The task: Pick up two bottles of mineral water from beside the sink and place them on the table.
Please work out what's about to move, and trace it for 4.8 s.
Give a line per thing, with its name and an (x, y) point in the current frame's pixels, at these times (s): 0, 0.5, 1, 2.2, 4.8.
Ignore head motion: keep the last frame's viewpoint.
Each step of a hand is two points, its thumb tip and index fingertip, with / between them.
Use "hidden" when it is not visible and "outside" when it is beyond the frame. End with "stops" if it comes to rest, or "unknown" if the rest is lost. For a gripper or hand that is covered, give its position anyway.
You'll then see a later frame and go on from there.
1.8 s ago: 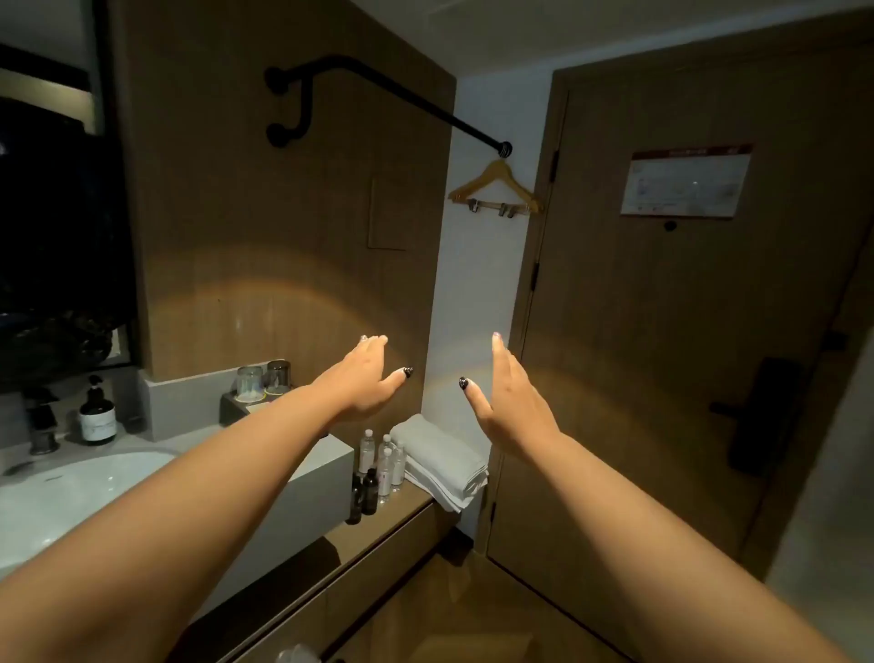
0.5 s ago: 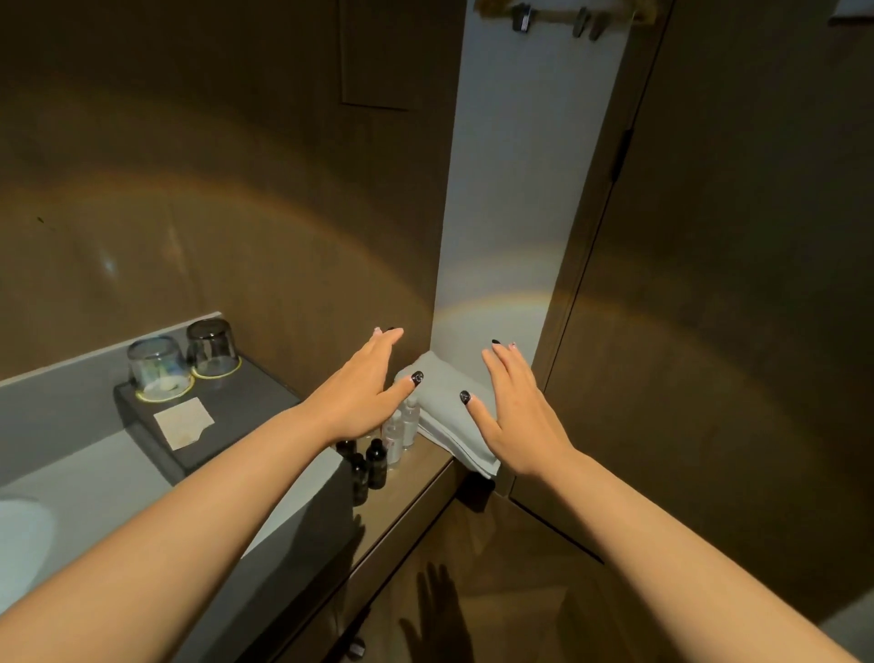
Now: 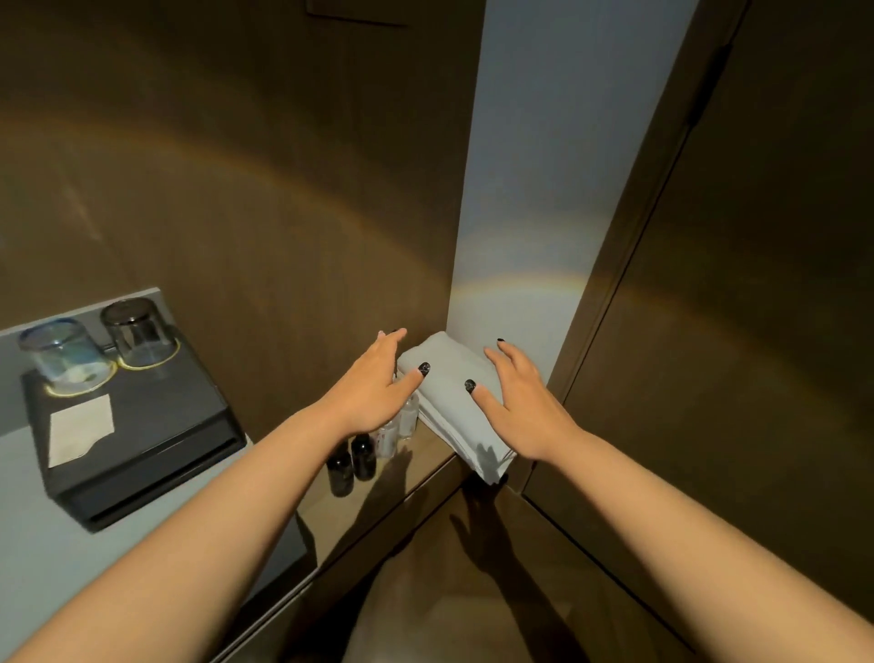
clear water bottle with white cap: (386, 437) (386, 437) (386, 437) (390, 419) (378, 415)
clear water bottle with white cap: (407, 414) (407, 414) (407, 414) (407, 414) (419, 362)
left hand: (426, 367)/(405, 324) (401, 346)/(388, 330) (384, 357)/(379, 352) (395, 401)/(387, 400) (349, 373)/(366, 379)
right hand: (473, 380)/(486, 340) (436, 357)/(442, 338) (410, 355)/(413, 352) (422, 419)/(421, 402) (417, 338)/(423, 334)

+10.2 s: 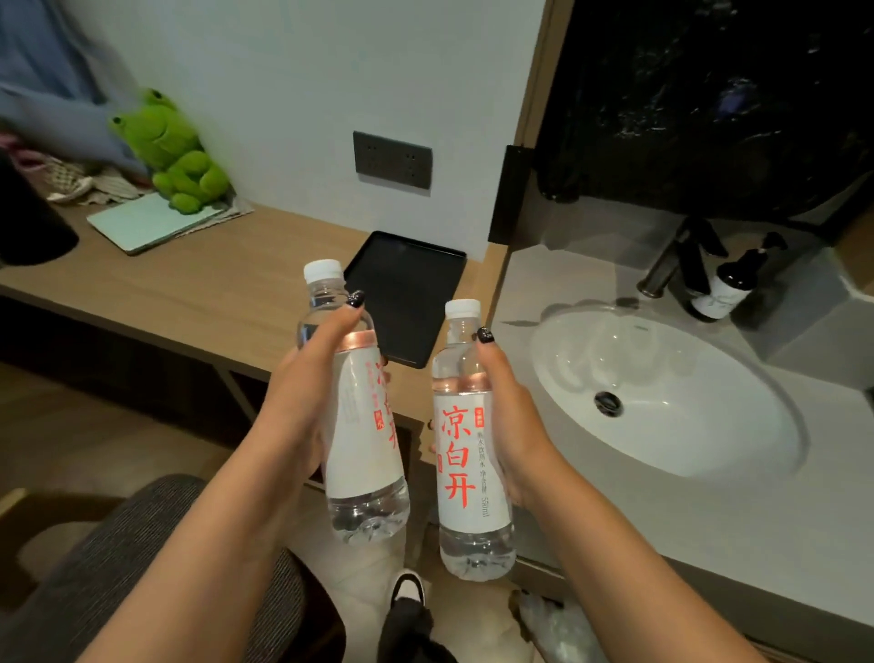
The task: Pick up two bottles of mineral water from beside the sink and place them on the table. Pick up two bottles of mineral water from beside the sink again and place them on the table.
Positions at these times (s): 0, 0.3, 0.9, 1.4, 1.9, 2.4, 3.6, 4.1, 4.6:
clear water bottle with white cap: (355, 413) (320, 315) (275, 203) (263, 166) (273, 170) (276, 176) (262, 151) hidden hidden
clear water bottle with white cap: (470, 447) (418, 330) (365, 220) (309, 164) (301, 171) (304, 179) (294, 160) hidden hidden
left hand: (362, 311)/(364, 328) (322, 227)/(329, 257) (287, 139)/(292, 167) (291, 148)/(282, 150) (300, 177)/(290, 168) (303, 188)/(296, 176) (402, 223)/(422, 190) (616, 431)/(652, 383) outside
right hand: (471, 346)/(442, 395) (412, 254)/(396, 306) (370, 162)/(360, 211) (325, 133)/(335, 165) (301, 172)/(332, 177) (313, 186)/(338, 185) (403, 253)/(449, 236) (651, 508)/(749, 488) outside

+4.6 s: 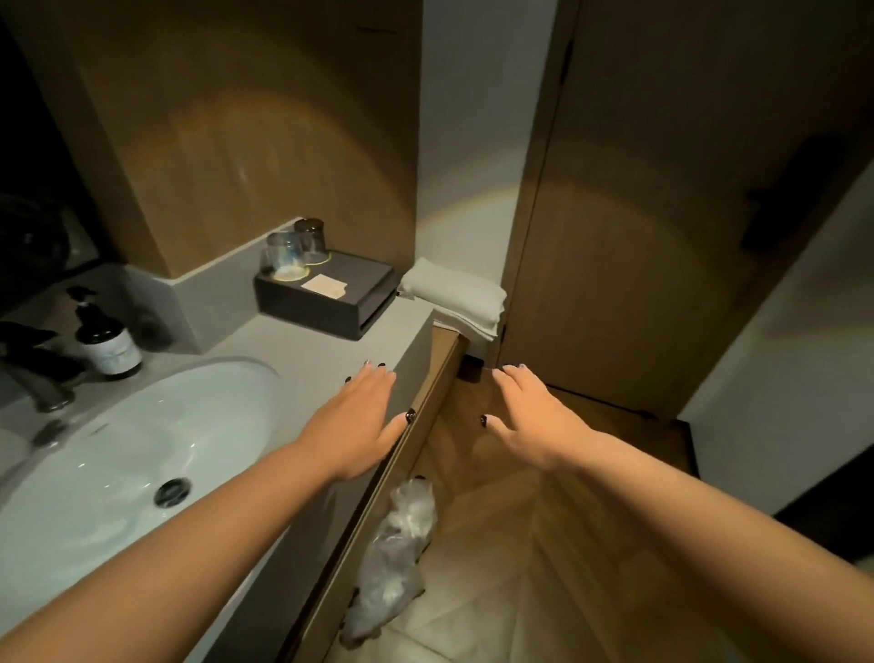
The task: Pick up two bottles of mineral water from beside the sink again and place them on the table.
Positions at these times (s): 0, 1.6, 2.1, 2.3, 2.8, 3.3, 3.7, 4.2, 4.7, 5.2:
clear water bottle with white cap: hidden (404, 308) (404, 308) (404, 308) (404, 308) (405, 307) (405, 302) (421, 311) (434, 314) (434, 300)
left hand: (411, 407)/(396, 361) (455, 269)/(439, 256) (430, 266)/(417, 260) (414, 268)/(410, 269) (408, 289)/(400, 286) (407, 291)/(400, 291) (397, 281)/(392, 288) (390, 297)/(387, 296) (389, 307)/(377, 313) (388, 297)/(381, 299)
right hand: (483, 411)/(496, 364) (489, 254)/(488, 249) (455, 242)/(452, 240) (442, 249)/(440, 249) (429, 292)/(427, 293) (423, 309)/(419, 307) (413, 306)/(411, 296) (419, 304)/(416, 304) (428, 306)/(428, 303) (428, 292)/(427, 288)

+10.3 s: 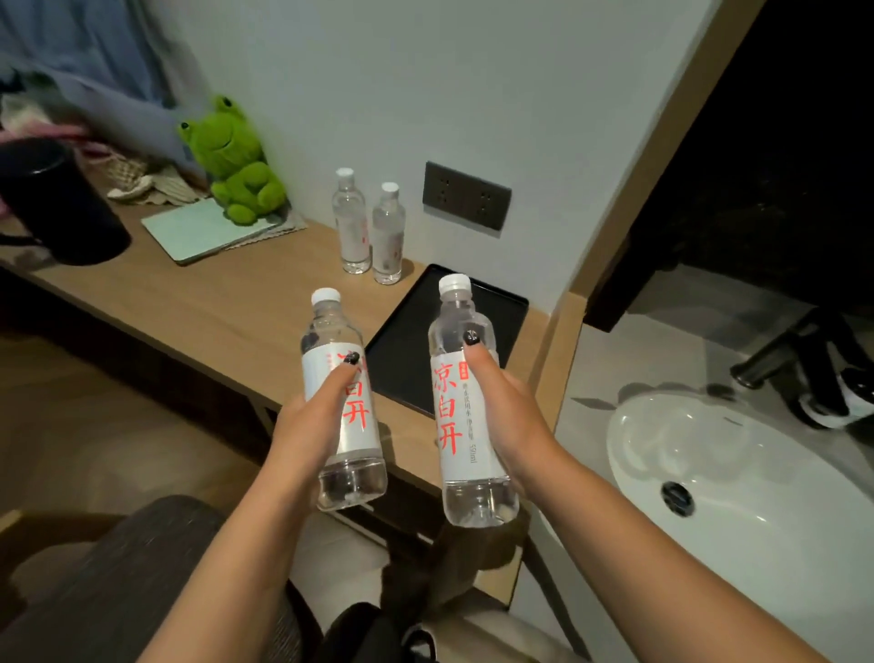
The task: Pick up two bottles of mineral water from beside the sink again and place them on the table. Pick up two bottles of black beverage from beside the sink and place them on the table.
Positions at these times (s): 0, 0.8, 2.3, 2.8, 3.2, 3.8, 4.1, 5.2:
clear water bottle with white cap: (468, 405) (419, 285) (377, 262) (376, 260) (373, 263) (373, 263) (373, 263) hidden
clear water bottle with white cap: (341, 403) (314, 250) (337, 249) (331, 231) (333, 259) (333, 259) (333, 259) hidden
left hand: (358, 366)/(359, 394) (327, 221)/(303, 246) (343, 255)/(332, 238) (340, 233)/(319, 201) (364, 179)/(369, 150) (470, 279)/(492, 248) (547, 389)/(582, 349) outside
right hand: (464, 344)/(444, 372) (411, 226)/(405, 242) (349, 248)/(363, 238) (355, 242)/(378, 231) (401, 234)/(437, 211) (475, 314)/(527, 291) (551, 423)/(617, 398) outside

